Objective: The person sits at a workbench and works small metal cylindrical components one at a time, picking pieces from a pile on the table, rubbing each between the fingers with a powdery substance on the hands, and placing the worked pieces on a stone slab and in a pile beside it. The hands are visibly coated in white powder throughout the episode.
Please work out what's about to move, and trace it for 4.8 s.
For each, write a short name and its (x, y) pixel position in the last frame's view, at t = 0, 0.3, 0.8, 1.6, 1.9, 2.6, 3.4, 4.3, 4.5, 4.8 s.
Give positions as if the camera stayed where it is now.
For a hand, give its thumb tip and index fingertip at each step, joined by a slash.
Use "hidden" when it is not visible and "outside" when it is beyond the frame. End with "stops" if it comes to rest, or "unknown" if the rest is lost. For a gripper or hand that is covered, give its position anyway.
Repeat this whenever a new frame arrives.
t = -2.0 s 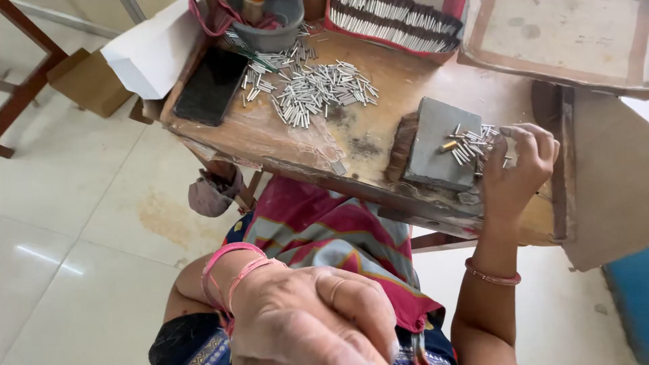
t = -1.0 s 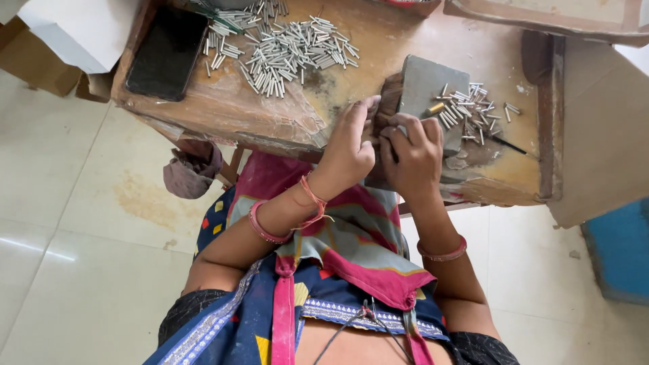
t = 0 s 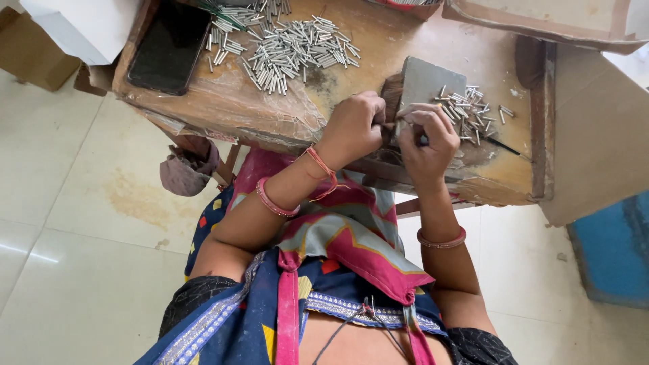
small silver-white cylinder: hidden hidden hidden hidden hidden (404, 152) (403, 163) stops
left hand: (378, 127)/(378, 122) (396, 155)/(409, 142) (393, 147)/(396, 143) (379, 147)/(376, 148) (300, 84)/(310, 77) (394, 156)/(401, 144) (396, 168)/(390, 160) stops
right hand: (404, 124)/(406, 121) (410, 152)/(407, 149) (406, 150)/(412, 146) (385, 151)/(387, 145) (389, 156)/(393, 151) (416, 151)/(411, 150) (423, 167)/(422, 162) (416, 170)/(417, 165) (410, 169)/(412, 165) (400, 171)/(409, 153)

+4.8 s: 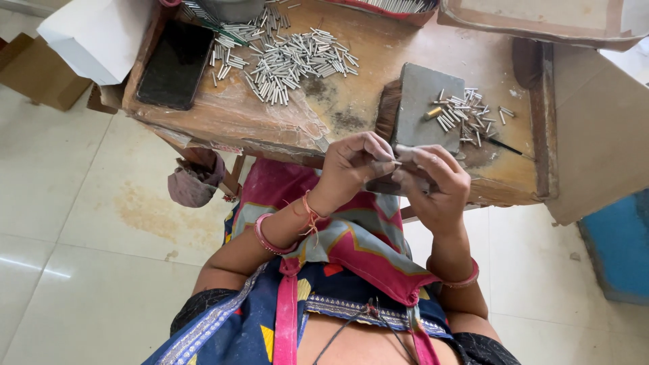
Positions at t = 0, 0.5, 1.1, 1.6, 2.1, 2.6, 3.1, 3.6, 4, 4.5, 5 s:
left hand: (390, 167)/(383, 161) (395, 163)/(391, 162) (389, 172)/(382, 179) (377, 187)/(372, 185) (385, 170)/(373, 176) (401, 153)/(387, 96) (374, 107)/(372, 91) (369, 141)/(374, 129) (365, 134)/(366, 125) (376, 156)/(370, 108) (380, 191)/(384, 179)
right hand: (397, 172)/(405, 153) (410, 165)/(413, 154) (408, 170)/(408, 170) (411, 172)/(414, 172) (393, 166)/(395, 165) (431, 128)/(434, 127) (379, 140)/(379, 129) (382, 141)/(383, 134) (396, 142)/(401, 135) (373, 175)/(375, 172) (414, 152)/(409, 152)

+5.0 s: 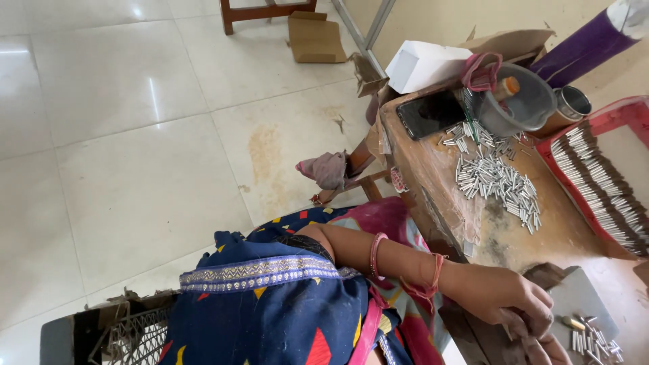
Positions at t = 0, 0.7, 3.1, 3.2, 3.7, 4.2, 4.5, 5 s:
left hand: (517, 340)/(535, 337) (542, 324)/(535, 324) (521, 292)/(536, 289) (519, 305)/(535, 307) (524, 338)/(539, 333) (527, 337)/(545, 336) (537, 331)/(563, 337) (540, 327)/(541, 319)
right hand: (532, 337)/(525, 332) (543, 335)/(545, 334) unknown

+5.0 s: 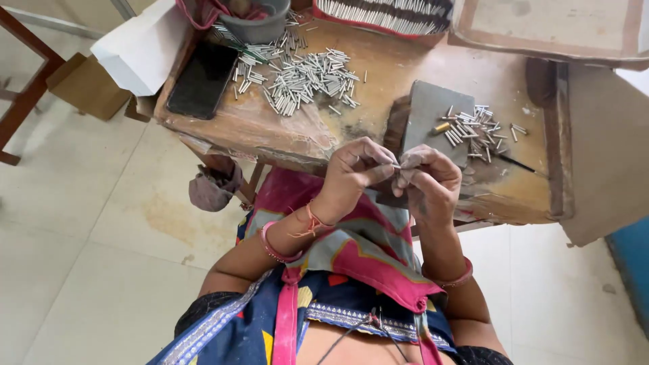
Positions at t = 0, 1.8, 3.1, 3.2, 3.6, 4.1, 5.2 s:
small silver-white cylinder: (396, 166) hidden hidden (388, 164) (419, 197) hidden hidden
left hand: (390, 171)/(383, 166) (380, 183)/(372, 191) (380, 174)/(372, 185) (383, 174)/(376, 180) (408, 201)/(404, 191) (383, 165)/(394, 132) (387, 156)/(395, 138)
right hand: (412, 172)/(410, 166) (336, 259)/(324, 253) unknown

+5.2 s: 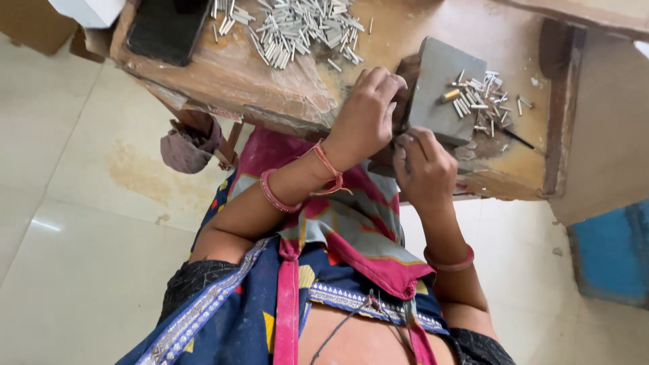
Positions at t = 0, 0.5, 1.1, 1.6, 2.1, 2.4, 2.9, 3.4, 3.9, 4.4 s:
brass tube: (450, 95) (450, 95) (450, 95) (445, 105) (441, 110) (445, 116) (438, 111) (438, 108) (431, 108) (426, 108)
left hand: (386, 108)/(398, 87) (380, 107)/(406, 88) (415, 141)/(413, 139) (446, 96)/(467, 75) (434, 117)/(439, 101) (436, 127)/(432, 114) (434, 119)/(431, 107) (434, 120)/(431, 106) (446, 131)/(444, 118) (428, 147)/(426, 146)
right hand: (400, 146)/(402, 139) (402, 146)/(405, 141) (414, 150)/(426, 137) (458, 139)/(457, 137) (464, 118)/(462, 119) (455, 112)/(455, 110) (446, 122)/(451, 96) (450, 110)/(453, 93) (466, 121)/(468, 122) (436, 152)/(446, 143)

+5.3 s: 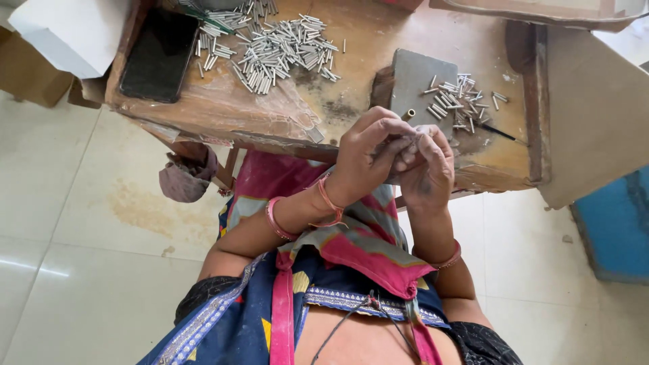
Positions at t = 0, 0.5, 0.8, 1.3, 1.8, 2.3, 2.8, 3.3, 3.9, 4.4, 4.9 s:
small silver-white cylinder: hidden hidden (414, 146) (414, 150) (415, 150) (407, 167) hidden hidden hidden hidden hidden
left hand: (403, 142)/(408, 133) (404, 155)/(413, 135) (405, 149)/(405, 141) (405, 151)/(399, 144) (405, 150)/(401, 143) (399, 167)/(392, 170) (399, 148)/(389, 151) (395, 74)/(394, 50) (397, 53)/(405, 55) (381, 58)/(392, 57) (379, 116)/(380, 105)
right hand: (427, 138)/(421, 137) (418, 153)/(415, 142) (430, 152)/(430, 149) (423, 152)/(426, 150) (422, 153)/(429, 144) (414, 167)/(415, 163) (406, 147)/(405, 141) (439, 109)/(455, 92) (388, 127)/(391, 116) (387, 115)/(389, 105) (389, 115)/(391, 109)

